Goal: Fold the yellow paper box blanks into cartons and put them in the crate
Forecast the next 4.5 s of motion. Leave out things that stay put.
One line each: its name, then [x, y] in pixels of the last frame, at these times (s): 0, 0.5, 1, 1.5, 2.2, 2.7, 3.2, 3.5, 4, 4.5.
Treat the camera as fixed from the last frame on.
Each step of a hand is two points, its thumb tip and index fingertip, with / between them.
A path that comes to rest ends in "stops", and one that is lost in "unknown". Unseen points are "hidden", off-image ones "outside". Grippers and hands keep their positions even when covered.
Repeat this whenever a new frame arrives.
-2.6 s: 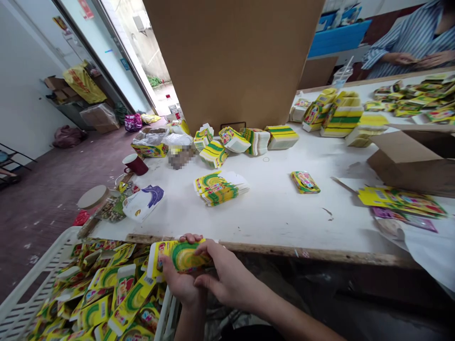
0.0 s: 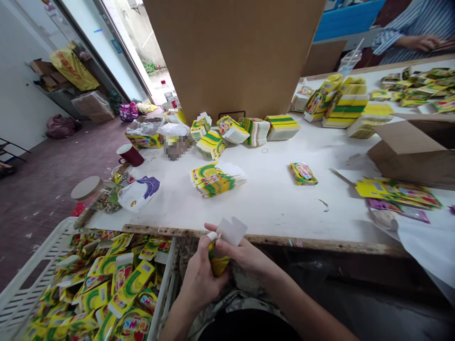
yellow paper carton: [222, 250] [211, 246] [205, 244] hidden hidden hidden hidden hidden hidden hidden
stack of yellow box blanks: [215, 179] [215, 179] [215, 179] [215, 179] [213, 186] [228, 202] stops
yellow paper carton: hidden hidden hidden hidden hidden [218, 194] [216, 194] [214, 193] [210, 196] [192, 249]
left hand: [223, 264]/[213, 234] [213, 253]/[198, 233] [209, 254]/[195, 230] [146, 247]/[127, 239] [193, 243]/[186, 229] [205, 251]/[200, 235] [212, 246]/[208, 232] [216, 249]/[213, 237] [214, 253]/[210, 233] [182, 246]/[195, 229]
right hand: [216, 241]/[206, 225] [221, 244]/[206, 226] [217, 252]/[204, 235] [222, 187]/[219, 179] [210, 179]/[213, 176] [221, 181]/[221, 174] [225, 200]/[225, 195] [226, 199]/[227, 192] [224, 206]/[226, 200] [209, 262]/[214, 253]

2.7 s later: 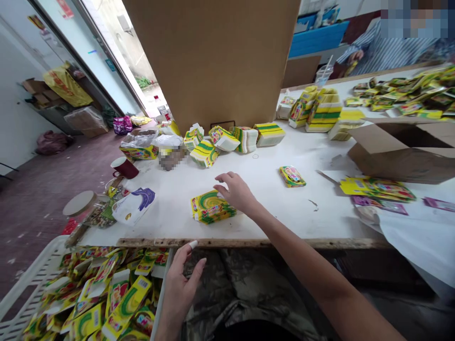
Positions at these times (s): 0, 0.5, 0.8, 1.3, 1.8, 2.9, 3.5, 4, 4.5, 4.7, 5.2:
yellow paper carton: [212, 202] [210, 202] [209, 201] [204, 204] [188, 259] [204, 260] [224, 262] [208, 260] [207, 256] [152, 265] hidden
left hand: [202, 260]/[196, 245] [209, 255]/[205, 241] [213, 257]/[209, 245] [210, 261]/[206, 241] [178, 256]/[190, 238] [204, 289]/[187, 238] [224, 276]/[213, 247] [215, 268]/[202, 245] [211, 265]/[195, 242] [155, 273]/[155, 253] [155, 259]/[171, 249]
right hand: [214, 189]/[214, 182] [220, 207]/[220, 202] [221, 206]/[221, 199] [218, 212]/[220, 207] [206, 271]/[210, 261] [220, 265]/[206, 267] [216, 262]/[206, 235] [220, 264]/[205, 247] [214, 264]/[209, 230] [214, 247]/[211, 221] [222, 209]/[220, 203]

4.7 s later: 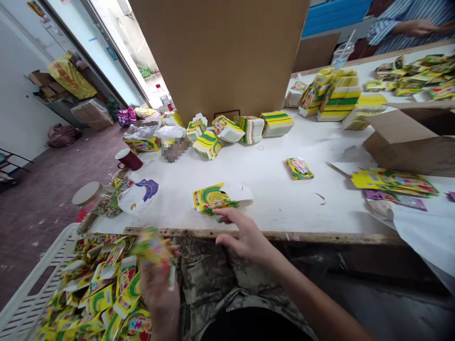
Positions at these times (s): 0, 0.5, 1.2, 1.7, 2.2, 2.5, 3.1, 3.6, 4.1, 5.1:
yellow paper carton: [215, 195] [211, 195] [178, 254] [193, 247] [212, 243] [225, 253] [210, 247] [184, 246] hidden hidden
yellow paper carton: hidden hidden hidden hidden hidden hidden hidden [216, 194] [209, 195] [192, 240]
left hand: [157, 259]/[157, 240] [158, 247]/[173, 237] [163, 249]/[184, 236] [180, 244]/[179, 239] [223, 261]/[208, 230] [226, 269]/[218, 241] [214, 259]/[200, 236] [189, 254]/[169, 238] [163, 248]/[172, 238] [189, 239]/[185, 234]
right hand: [215, 237]/[213, 212] [224, 200]/[222, 194] [199, 281]/[202, 264] [213, 248]/[212, 249] [219, 254]/[226, 212] [215, 250]/[208, 231] [220, 255]/[208, 235] [214, 248]/[214, 212] [224, 200]/[221, 196] [214, 240]/[209, 242]

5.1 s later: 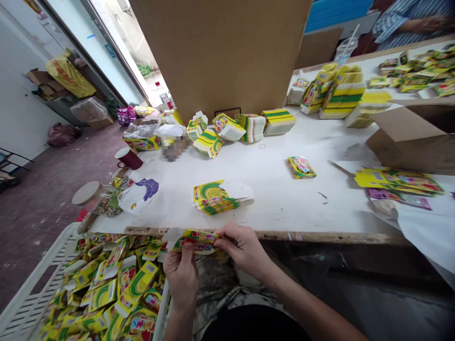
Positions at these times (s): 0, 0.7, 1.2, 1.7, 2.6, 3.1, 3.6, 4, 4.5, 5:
yellow paper carton: [193, 241] [218, 241] [212, 245] [211, 248] [132, 260] hidden hidden hidden hidden hidden
yellow paper carton: hidden hidden hidden hidden [214, 193] [209, 192] [190, 256] [194, 240] [208, 244] [217, 242]
left hand: [190, 240]/[185, 234] [226, 259]/[205, 230] [221, 253]/[206, 228] [217, 260]/[201, 231] [137, 271]/[152, 243] [175, 245]/[185, 234] [188, 252]/[198, 237] [176, 248]/[186, 230] [216, 263]/[205, 234] [221, 260]/[203, 232]
right hand: [215, 240]/[210, 242] [223, 235]/[212, 226] [221, 244]/[204, 230] [222, 251]/[214, 247] [223, 221]/[219, 202] [225, 200]/[221, 195] [203, 270]/[209, 259] [210, 252]/[205, 245] [215, 255]/[202, 244] [216, 243]/[206, 225]

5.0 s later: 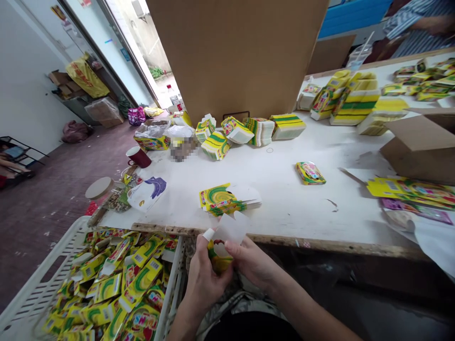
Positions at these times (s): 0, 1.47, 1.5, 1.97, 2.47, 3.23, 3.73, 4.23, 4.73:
yellow paper carton: [224, 242] [133, 260] [131, 261] hidden hidden hidden hidden hidden hidden
yellow paper carton: hidden [221, 196] [221, 196] [216, 202] [191, 267] [191, 253] [202, 245] [216, 248] [230, 245]
right hand: [224, 244]/[213, 225] [226, 224]/[225, 199] [230, 214]/[228, 195] [231, 210]/[230, 209] [207, 267]/[214, 266] [204, 281]/[205, 264] [214, 253]/[224, 267] [227, 254]/[208, 248] [225, 242]/[213, 233]

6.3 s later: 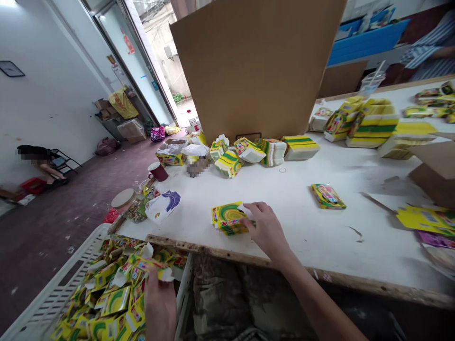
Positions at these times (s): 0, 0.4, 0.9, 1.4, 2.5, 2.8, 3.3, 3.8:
yellow paper carton: [230, 214] [226, 216] [202, 270] [202, 264] [223, 270] [244, 280] [229, 278] [225, 276]
left hand: [155, 266]/[161, 264] [192, 262]/[191, 246] [195, 268]/[210, 257] unknown
right hand: [245, 219]/[243, 210] [239, 229]/[240, 224] [217, 290]/[221, 282] [223, 280]/[221, 277] [237, 280]/[230, 254] [237, 271]/[226, 253] [235, 281]/[216, 263] [235, 284]/[222, 279]

